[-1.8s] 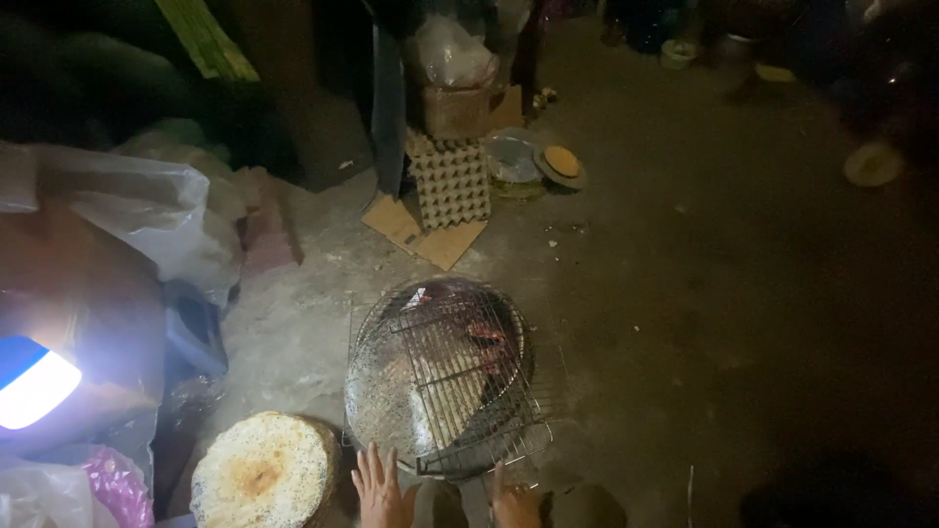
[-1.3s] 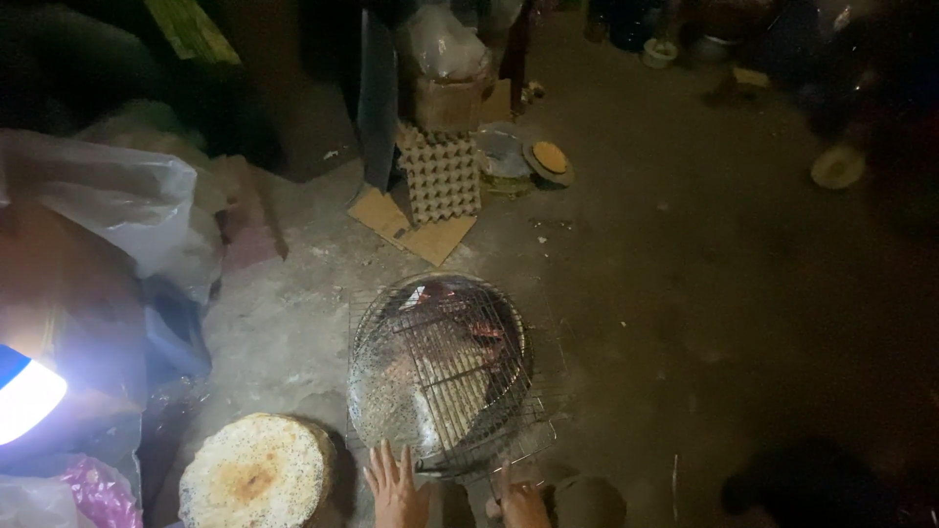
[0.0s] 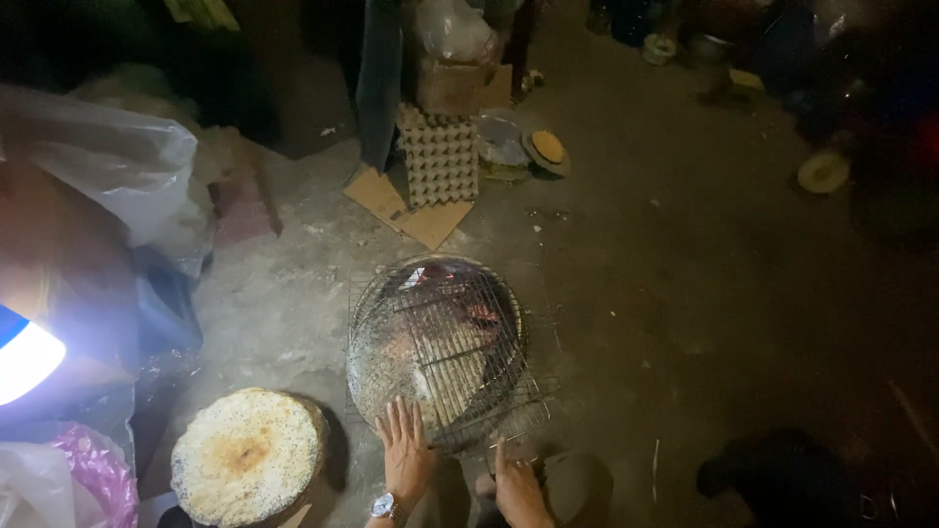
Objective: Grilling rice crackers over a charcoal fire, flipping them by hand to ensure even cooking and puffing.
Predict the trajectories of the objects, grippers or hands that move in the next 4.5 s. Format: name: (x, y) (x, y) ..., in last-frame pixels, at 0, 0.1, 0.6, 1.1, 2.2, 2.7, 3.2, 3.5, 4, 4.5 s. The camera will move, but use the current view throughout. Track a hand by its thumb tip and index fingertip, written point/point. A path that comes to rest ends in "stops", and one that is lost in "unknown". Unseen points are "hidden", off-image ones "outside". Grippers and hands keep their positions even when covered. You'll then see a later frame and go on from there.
round sesame rice cracker: (417, 373) (417, 373) (417, 373) (413, 375) (451, 359) (440, 366) stops
rectangular wire grill rack with handle: (462, 361) (462, 360) (462, 363) (461, 361) (462, 276) (461, 325) (460, 353) (460, 365) stops
left hand: (425, 449)/(414, 400) (436, 448)/(415, 401) (429, 445)/(415, 399) (427, 445)/(413, 399) (386, 375)/(396, 371) (405, 417)/(392, 397) (382, 427)/(379, 421) (379, 432)/(374, 423) (382, 437)/(375, 422) (386, 441)/(379, 422)
right hand: (505, 476)/(502, 433) (508, 479)/(503, 435) (503, 475)/(502, 435) (494, 481)/(508, 434) (509, 286)/(517, 238) unknown

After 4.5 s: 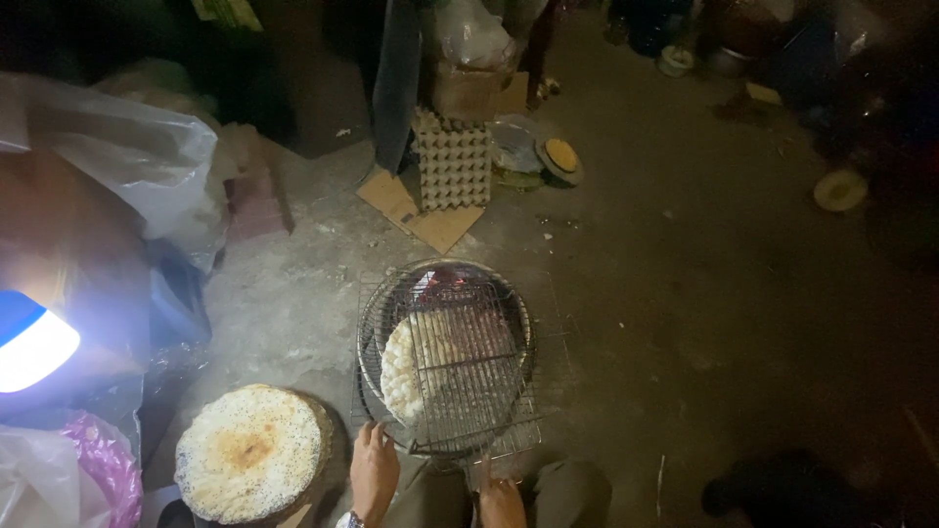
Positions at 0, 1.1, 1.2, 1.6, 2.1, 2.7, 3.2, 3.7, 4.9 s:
round sesame rice cracker: (448, 374) (448, 374) (448, 374) (448, 374) (448, 374) (448, 374) (448, 374) (448, 374) (456, 357)
rectangular wire grill rack with handle: (468, 368) (467, 368) (468, 368) (467, 368) (465, 371) (464, 371) (463, 373) (462, 374) (470, 314)
left hand: (390, 442)/(383, 423) (393, 456)/(383, 419) (391, 457)/(384, 418) (399, 453)/(387, 414) (402, 450)/(390, 406) (405, 445)/(392, 404) (407, 446)/(393, 403) (402, 444)/(395, 399) (451, 371)/(451, 362)
right hand: (485, 491)/(489, 453) (483, 492)/(487, 454) (481, 492)/(487, 454) (483, 494)/(486, 454) (477, 498)/(482, 458) (480, 495)/(484, 456) (477, 496)/(482, 457) (476, 501)/(483, 459) (518, 363)/(533, 320)

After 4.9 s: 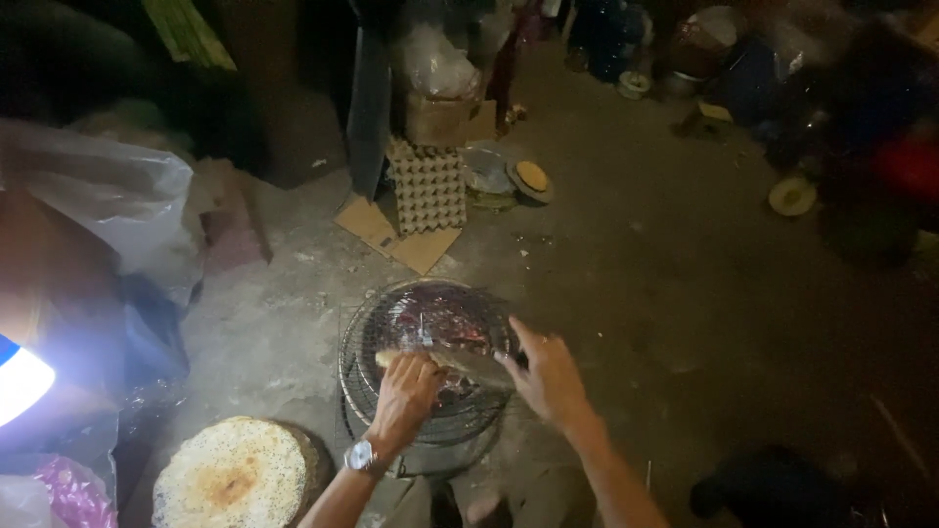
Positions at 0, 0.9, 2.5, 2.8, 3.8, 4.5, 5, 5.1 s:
round sesame rice cracker: (442, 362) (396, 380) (405, 377) (405, 377) (405, 377) (400, 380) (401, 363) (408, 351)
rectangular wire grill rack with handle: (452, 320) (451, 355) (459, 378) (459, 378) (456, 378) (456, 379) (457, 372) (455, 345)
left hand: (438, 376)/(436, 367) (386, 440)/(380, 421) unknown
right hand: (500, 364)/(511, 322) (487, 439)/(494, 390) (482, 499)/(493, 458) (478, 499)/(491, 457) (484, 500)/(487, 461) (488, 501)/(486, 464) (486, 472)/(501, 430) (508, 408)/(521, 362)

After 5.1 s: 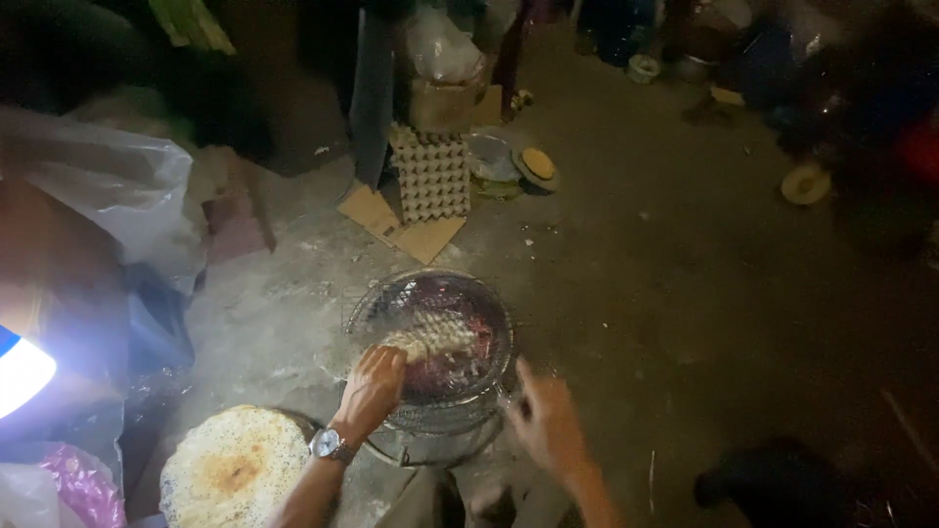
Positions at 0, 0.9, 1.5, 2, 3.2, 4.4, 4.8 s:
round sesame rice cracker: (403, 345) (444, 374) (452, 380) stops
rectangular wire grill rack with handle: (450, 340) (443, 363) (454, 372) stops
left hand: (402, 366)/(405, 355) (384, 407)/(390, 424) (381, 436)/(405, 439) (382, 444)/(392, 446) (388, 450)/(388, 447) stops
right hand: (504, 404)/(519, 358) (461, 481)/(462, 437) (465, 487)/(471, 456) (467, 497)/(471, 457) stops

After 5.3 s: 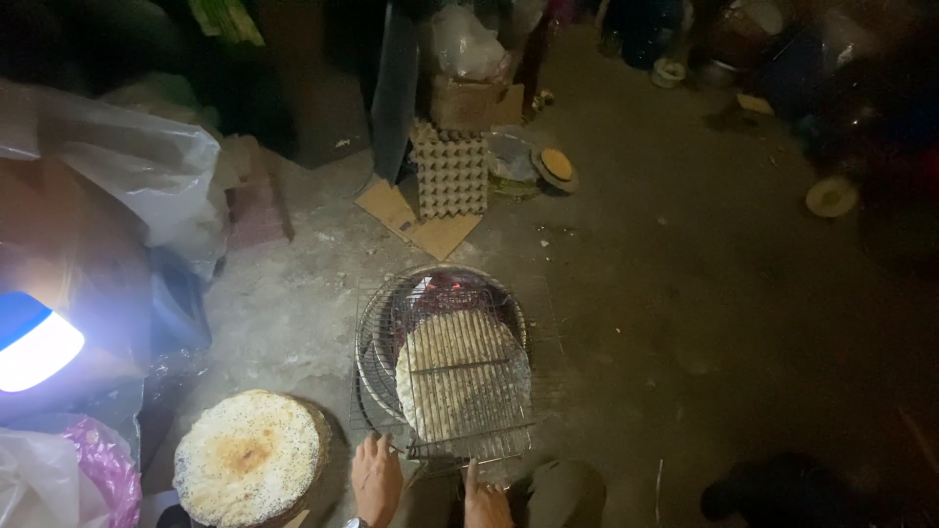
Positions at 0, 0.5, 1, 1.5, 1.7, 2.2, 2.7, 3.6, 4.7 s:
round sesame rice cracker: (462, 381) (458, 373) (466, 356) (453, 370) (424, 364) (413, 365) stops
rectangular wire grill rack with handle: (462, 374) (458, 357) (463, 325) (469, 285) (457, 344) (461, 367) stops
left hand: (391, 456)/(389, 435) (412, 432)/(409, 389) (447, 372)/(450, 358) (403, 378)/(396, 377) (374, 372)/(370, 379) (350, 382)/(351, 382) (360, 428)/(353, 421) (402, 454)/(399, 418) (399, 442)/(405, 397)
right hand: (468, 501)/(476, 458) (470, 468)/(481, 422) (507, 379)/(514, 331) (509, 308)/(517, 260) (501, 392)/(505, 341) (480, 493)/(485, 448) (488, 488)/(487, 450) stops

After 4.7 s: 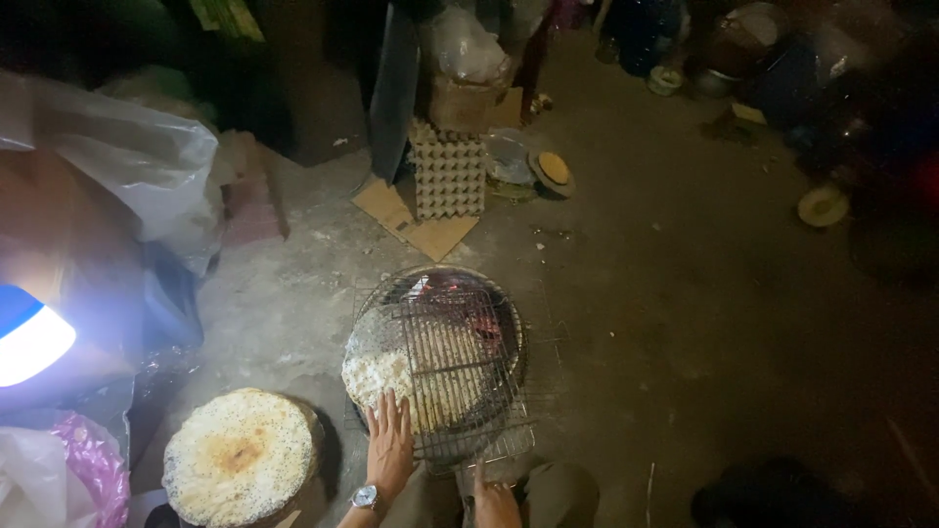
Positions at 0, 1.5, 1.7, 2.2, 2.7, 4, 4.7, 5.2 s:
round sesame rice cracker: (412, 371) (414, 349) (446, 367) (439, 372) (447, 375) stops
rectangular wire grill rack with handle: (461, 373) (462, 348) (478, 311) (471, 336) (461, 368) stops
left hand: (397, 443)/(404, 397) (418, 386)/(426, 367) (425, 389)/(427, 373) (427, 432)/(409, 406) (389, 427)/(417, 430) (386, 453)/(393, 453) (390, 455)/(395, 455) (394, 456)/(394, 452)
right hand: (480, 493)/(480, 457) (497, 417)/(512, 376) (520, 348)/(534, 307) (502, 372)/(513, 330) (476, 486)/(473, 452) stops

